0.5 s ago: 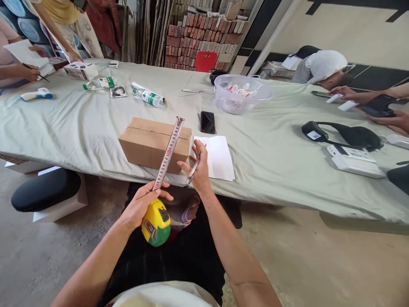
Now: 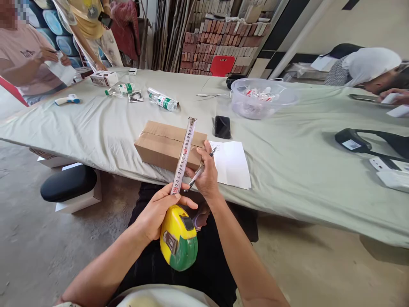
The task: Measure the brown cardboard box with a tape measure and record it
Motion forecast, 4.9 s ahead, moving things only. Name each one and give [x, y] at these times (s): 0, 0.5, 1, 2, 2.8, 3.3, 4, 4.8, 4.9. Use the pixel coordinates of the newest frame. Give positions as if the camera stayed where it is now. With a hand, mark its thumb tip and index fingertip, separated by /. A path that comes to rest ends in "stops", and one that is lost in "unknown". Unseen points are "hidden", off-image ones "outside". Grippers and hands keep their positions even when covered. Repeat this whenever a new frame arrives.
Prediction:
brown cardboard box: [171, 148] [168, 147] [167, 146] [166, 145] [166, 144] [168, 143] [168, 143] [175, 131] [174, 131]
yellow and green tape measure: [178, 239] [176, 247] [176, 248] [173, 244] [170, 249] [171, 247] [174, 239] [175, 216] [179, 207]
ballpoint pen: [200, 170] [199, 174] [198, 172] [196, 174] [195, 174] [196, 174] [197, 172] [203, 134] [203, 134]
left hand: [183, 193]/[186, 188] [183, 201]/[185, 194] [181, 202]/[183, 197] [182, 201]/[183, 194] [180, 206]/[178, 197] [179, 204]/[178, 196] [179, 199]/[180, 193] [179, 184]/[180, 179] [183, 177]/[184, 174]
right hand: [185, 167]/[197, 150] [184, 171]/[194, 157] [184, 169]/[193, 155] [182, 170]/[192, 154] [183, 168]/[192, 155] [183, 169]/[194, 155] [184, 166]/[194, 150] [196, 124]/[202, 117] [196, 123]/[201, 116]

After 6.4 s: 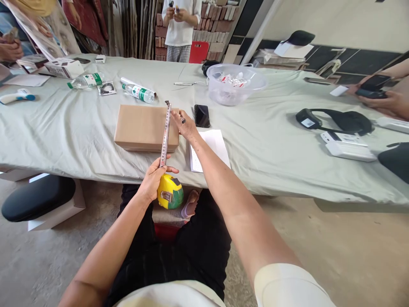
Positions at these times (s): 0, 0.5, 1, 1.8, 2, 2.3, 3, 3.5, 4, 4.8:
yellow and green tape measure: [170, 192] [155, 212] [130, 200] [91, 181] [85, 173] [90, 165] [90, 160] [90, 161] [120, 185] [188, 172]
ballpoint pen: [181, 118] [180, 120] [195, 118] [205, 164] [197, 165] [195, 163] [190, 152] [198, 151] [243, 159] [223, 139]
left hand: [169, 165]/[170, 157] [156, 183]/[157, 175] unknown
right hand: [173, 111]/[173, 116] [172, 115]/[174, 121] [180, 109]/[178, 116] [183, 150]/[184, 155] [176, 152]/[178, 155] [179, 149]/[183, 150] [175, 141]/[178, 139] [186, 135]/[183, 135] [230, 140]/[224, 137] [206, 136]/[207, 139]

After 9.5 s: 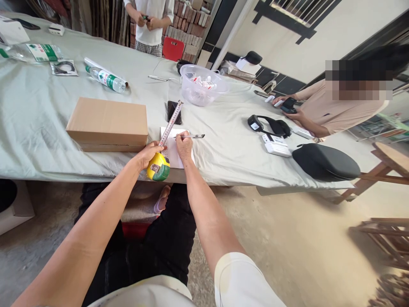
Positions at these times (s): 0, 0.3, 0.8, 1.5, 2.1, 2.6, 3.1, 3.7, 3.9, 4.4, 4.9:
brown cardboard box: [108, 124] [108, 124] [108, 124] [108, 124] [108, 124] [107, 132] [107, 134] [107, 133] [107, 134] [110, 129] [109, 130]
yellow and green tape measure: [158, 167] [159, 167] [158, 168] [133, 218] [109, 219] [117, 228] [119, 218] [120, 214] [121, 214] [116, 215] [113, 226]
ballpoint pen: [191, 136] [190, 137] [194, 140] [200, 144] [163, 123] [142, 162] [144, 161] [144, 159] [144, 160] [145, 143] [147, 141]
left hand: [167, 149]/[163, 147] [167, 149]/[164, 147] [168, 149]/[163, 147] [146, 190]/[149, 193] [107, 183]/[111, 181] [118, 187]/[121, 187] [119, 182]/[121, 172] [120, 182]/[123, 169] [120, 182]/[123, 169] [113, 183]/[115, 168] [112, 191]/[116, 177]

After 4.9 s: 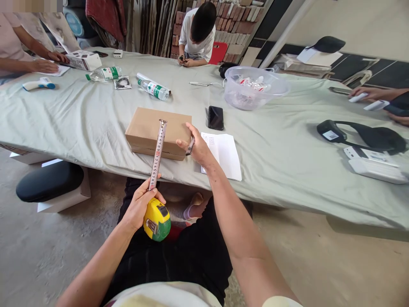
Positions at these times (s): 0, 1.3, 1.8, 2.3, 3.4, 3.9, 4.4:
yellow and green tape measure: [157, 220] [165, 211] [167, 207] [171, 207] [125, 206] [82, 153] [94, 166]
ballpoint pen: [190, 145] [201, 124] [201, 125] [200, 126] [202, 119] [200, 125] [208, 129]
left hand: [158, 188]/[160, 176] [167, 181]/[168, 169] [168, 179]/[168, 168] [168, 181]/[170, 169] [144, 188]/[152, 182] [124, 143]/[120, 139] [136, 154]/[121, 166]
right hand: [177, 142]/[186, 124] [184, 122]/[183, 120] [185, 123]/[183, 119] [185, 124]/[183, 117] [186, 116]/[183, 120] [184, 120]/[183, 118] [188, 125]/[194, 110]

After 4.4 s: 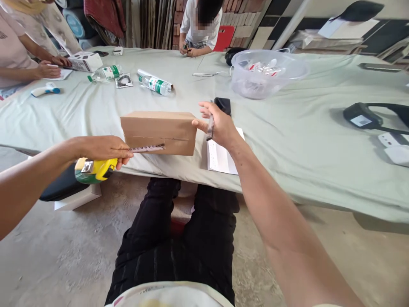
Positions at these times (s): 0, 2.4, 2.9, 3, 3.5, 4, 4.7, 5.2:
yellow and green tape measure: [95, 170] hidden [97, 153] [97, 153] [99, 154] [102, 152] [99, 149] [100, 144]
ballpoint pen: [210, 125] [209, 125] [204, 128] [203, 129] [200, 126] [207, 131] [211, 121] [217, 122]
right hand: [189, 122]/[196, 105] [189, 117]/[188, 116] [185, 129]/[185, 114] [186, 135]/[185, 112] [183, 136]/[184, 114] [187, 137]/[188, 117] [192, 129]/[191, 112] [199, 129]/[191, 109]

